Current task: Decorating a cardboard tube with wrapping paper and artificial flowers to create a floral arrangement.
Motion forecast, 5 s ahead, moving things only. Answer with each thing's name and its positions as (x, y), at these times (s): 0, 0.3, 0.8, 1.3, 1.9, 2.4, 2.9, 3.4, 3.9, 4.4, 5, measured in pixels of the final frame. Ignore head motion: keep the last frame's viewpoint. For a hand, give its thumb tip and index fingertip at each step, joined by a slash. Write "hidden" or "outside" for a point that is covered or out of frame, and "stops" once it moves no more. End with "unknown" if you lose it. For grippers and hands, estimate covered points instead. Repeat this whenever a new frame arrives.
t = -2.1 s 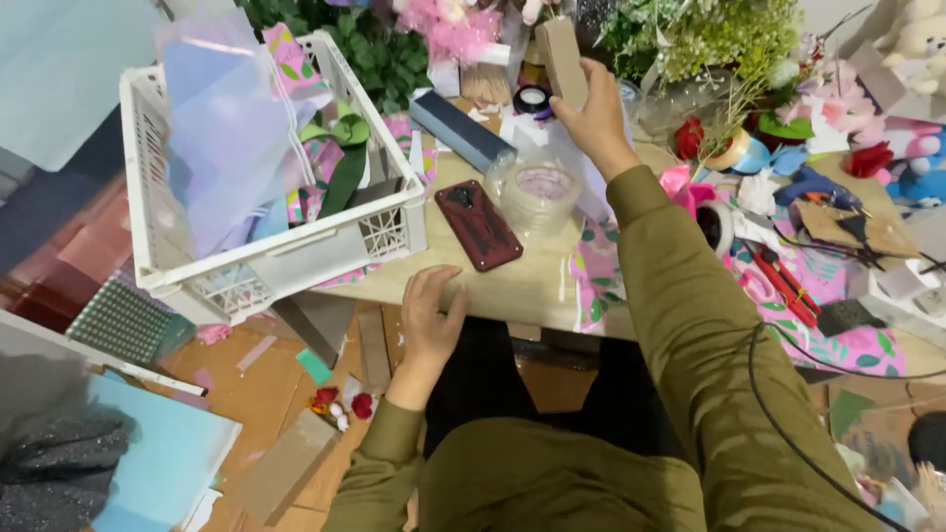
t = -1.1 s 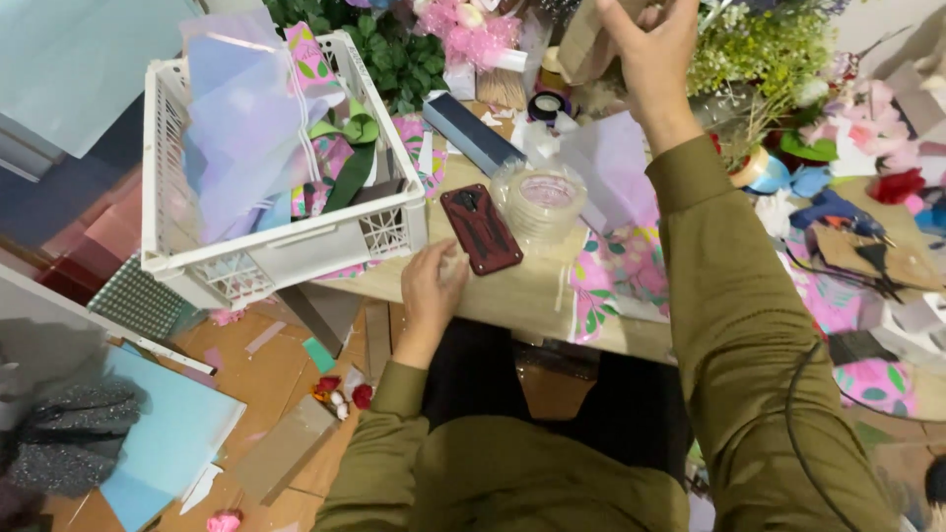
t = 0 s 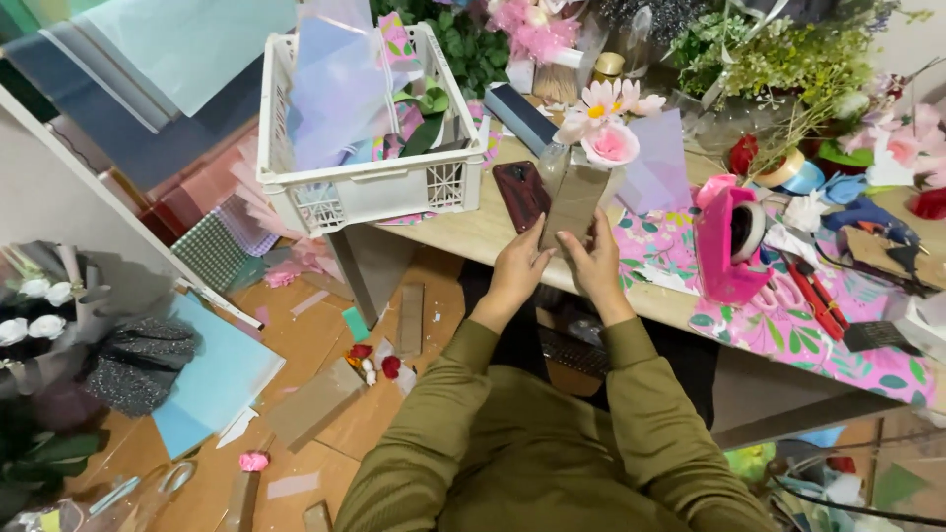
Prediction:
stack of colorful wrapping paper scraps: (347, 92) (347, 92) (347, 92) (347, 92) (326, 73) (334, 65) (343, 65) (325, 56) (339, 55) (363, 57) (367, 53)
left hand: (553, 251)/(543, 216) (557, 253)/(543, 211) (561, 256)/(545, 212) (489, 167)/(489, 163) (378, 148)/(360, 107) (378, 116)/(375, 126) (365, 122)/(361, 116) (331, 87)/(337, 76) (320, 67)/(327, 63) (374, 111)/(374, 119) (400, 98)/(383, 98)
right hand: (554, 230)/(583, 196) (553, 238)/(594, 196) (559, 238)/(596, 199) (561, 234)/(583, 203) (563, 239)/(582, 210) stops

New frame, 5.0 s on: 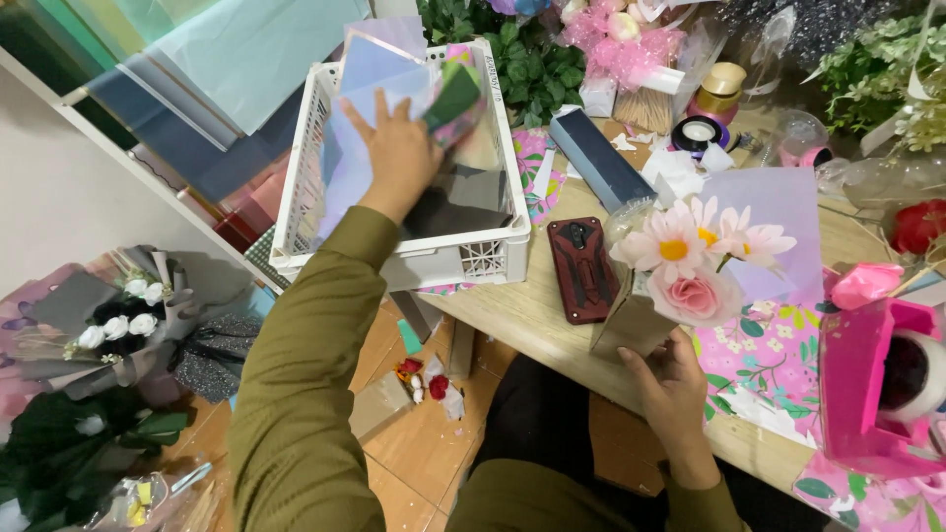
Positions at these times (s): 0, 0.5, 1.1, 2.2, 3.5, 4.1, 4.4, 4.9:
cardboard tube with pink artificial flowers: (645, 309) (645, 308) (648, 305) (644, 303) (651, 301) (657, 306) (593, 392) (603, 507)
dark navy wrapping paper sheet: hidden hidden hidden (409, 151) (321, 49) (417, 124) (541, 269) (579, 392)
stack of colorful wrapping paper scraps: (387, 118) (378, 102) (377, 126) (367, 120) stops
left hand: (441, 145)/(422, 145) (335, 105)/(340, 118) (309, 141)/(305, 136) (407, 166)/(414, 105) (329, 75)/(306, 49) (441, 173)/(420, 154) (554, 331)/(541, 301) (560, 453)/(607, 434)
right hand: (628, 352)/(651, 316) (629, 352)/(649, 319) (632, 350)/(654, 315) (627, 349)/(650, 311) (631, 347)/(660, 315) (627, 344)/(663, 315) (571, 439)/(589, 399) outside/(599, 513)

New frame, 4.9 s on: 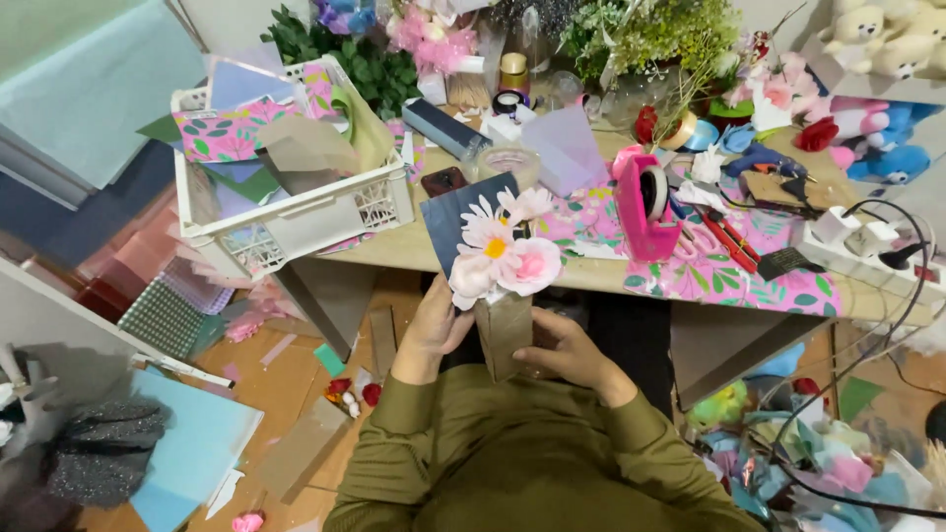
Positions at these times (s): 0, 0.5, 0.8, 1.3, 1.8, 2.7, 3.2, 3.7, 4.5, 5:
cardboard tube with pink artificial flowers: (504, 313) (499, 309) (504, 313) (505, 321) (505, 323) (495, 322) (500, 313) (512, 282) stops
dark navy wrapping paper sheet: (458, 219) (455, 216) (451, 217) (444, 234) (456, 225) (451, 247) (457, 236) (487, 187) (501, 179) (498, 176)
left hand: (459, 266)/(485, 245) (439, 268)/(486, 238) (445, 271)/(464, 226) (438, 272)/(477, 231) (432, 282)/(475, 234) (442, 290)/(467, 232) (442, 284)/(462, 237) (510, 293)/(473, 256) (491, 284)/(475, 259) (491, 285)/(475, 259)
right hand: (512, 356)/(503, 318) (511, 355)/(500, 315) (514, 362)/(502, 319) (520, 367)/(511, 313) (517, 369)/(508, 313) (501, 351)/(493, 313) (503, 323)/(519, 260) (503, 289)/(537, 235) (511, 292)/(545, 247) (511, 295)/(539, 259)

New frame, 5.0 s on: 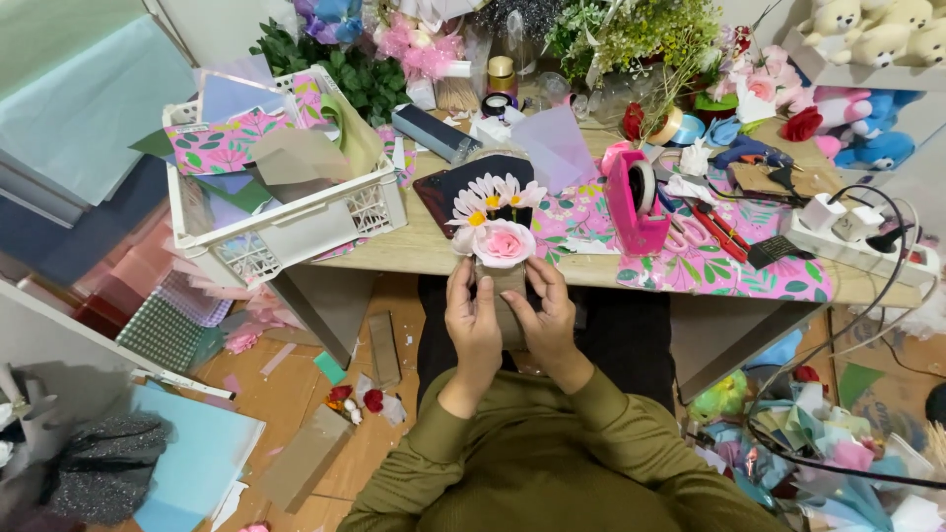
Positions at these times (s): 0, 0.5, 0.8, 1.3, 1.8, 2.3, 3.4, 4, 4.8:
cardboard tube with pink artificial flowers: (504, 278) (500, 281) (497, 279) (482, 283) (485, 287) (492, 280) (601, 255) (599, 255) (596, 266)
dark navy wrapping paper sheet: (488, 174) (487, 180) (485, 184) (480, 192) (481, 197) (523, 197) (607, 174) (606, 176) (598, 180)
left hand: (486, 282)/(469, 257) (485, 283)/(468, 260) (485, 282)/(474, 260) (520, 286)/(473, 260) (521, 288)/(471, 266) (504, 286)/(470, 254) (600, 219)/(608, 222) (601, 216)/(607, 224) (597, 227)/(593, 221)
right hand: (505, 292)/(532, 255) (503, 295)/(527, 261) (501, 295)/(524, 261) (511, 307)/(523, 270) (529, 306)/(564, 262) (560, 287)/(571, 252) (653, 201)/(656, 203) (658, 216)/(658, 231) (665, 249)/(664, 251)

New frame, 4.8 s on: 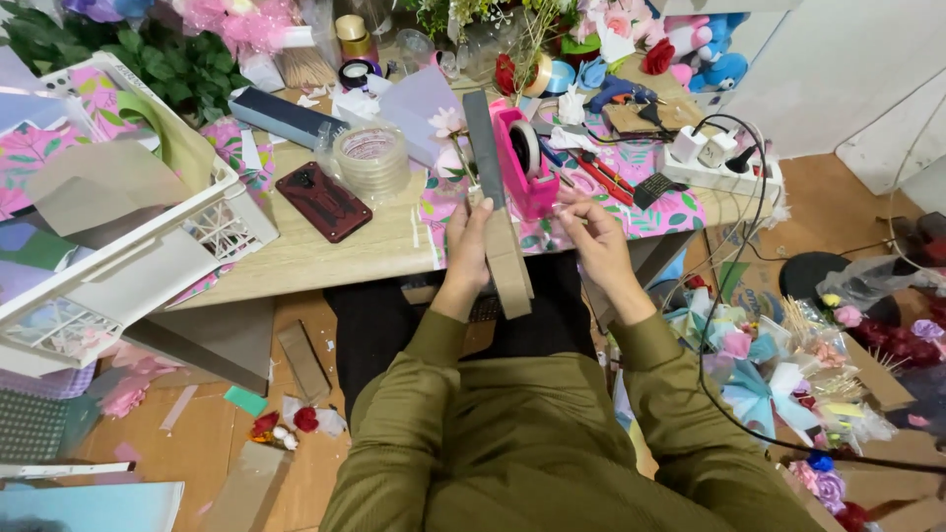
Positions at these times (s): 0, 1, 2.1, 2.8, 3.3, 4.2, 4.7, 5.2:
cardboard tube with pink artificial flowers: (500, 239) (485, 290) (492, 297) (491, 302) (492, 305) (486, 305) (483, 308) (467, 293)
dark navy wrapping paper sheet: (482, 148) (452, 193) (479, 197) (475, 202) (476, 206) (470, 213) (459, 219) (456, 215)
left hand: (492, 200)/(487, 192) (465, 246)/(481, 229) (483, 250)/(483, 240) (478, 254)/(483, 251) (480, 263)/(484, 255) (475, 275)/(473, 240) (471, 269)/(468, 255) (469, 274)/(446, 253)
right hand: (562, 212)/(561, 213) (507, 256)/(502, 264) (496, 265)/(491, 261) (489, 277)/(489, 268) (490, 282)/(488, 269) (488, 277)/(499, 230) (478, 283)/(493, 235) (482, 281)/(493, 237)

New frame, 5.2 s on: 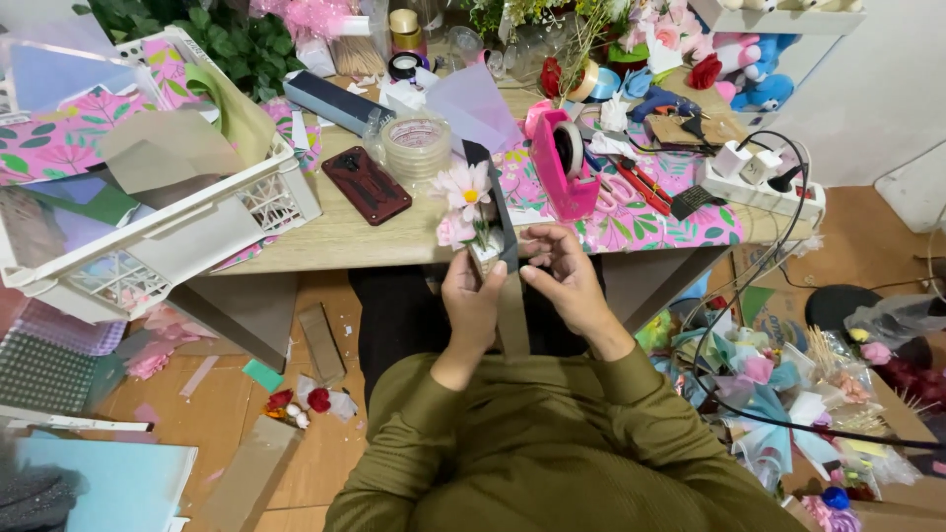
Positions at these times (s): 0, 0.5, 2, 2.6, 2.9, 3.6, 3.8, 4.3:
cardboard tube with pink artificial flowers: (500, 281) (524, 250) (539, 231) (506, 298) (522, 291) (514, 293) stops
dark navy wrapping paper sheet: (497, 204) (522, 165) (529, 139) (496, 193) (501, 189) (494, 198) (496, 199) (505, 202)
left hand: (504, 262)/(483, 240) (518, 214)/(510, 191) (523, 166)/(549, 176) (485, 233)/(517, 221) (487, 236)/(496, 218) (496, 265)/(499, 261) (499, 266)/(501, 260) (512, 272)/(494, 252)
right hand: (518, 269)/(532, 228) (584, 172)/(588, 189) (609, 192)/(611, 190) (528, 287)/(589, 215) (524, 295)/(595, 230) (559, 278)/(558, 246) (544, 271)/(542, 265) (528, 258)/(535, 260)

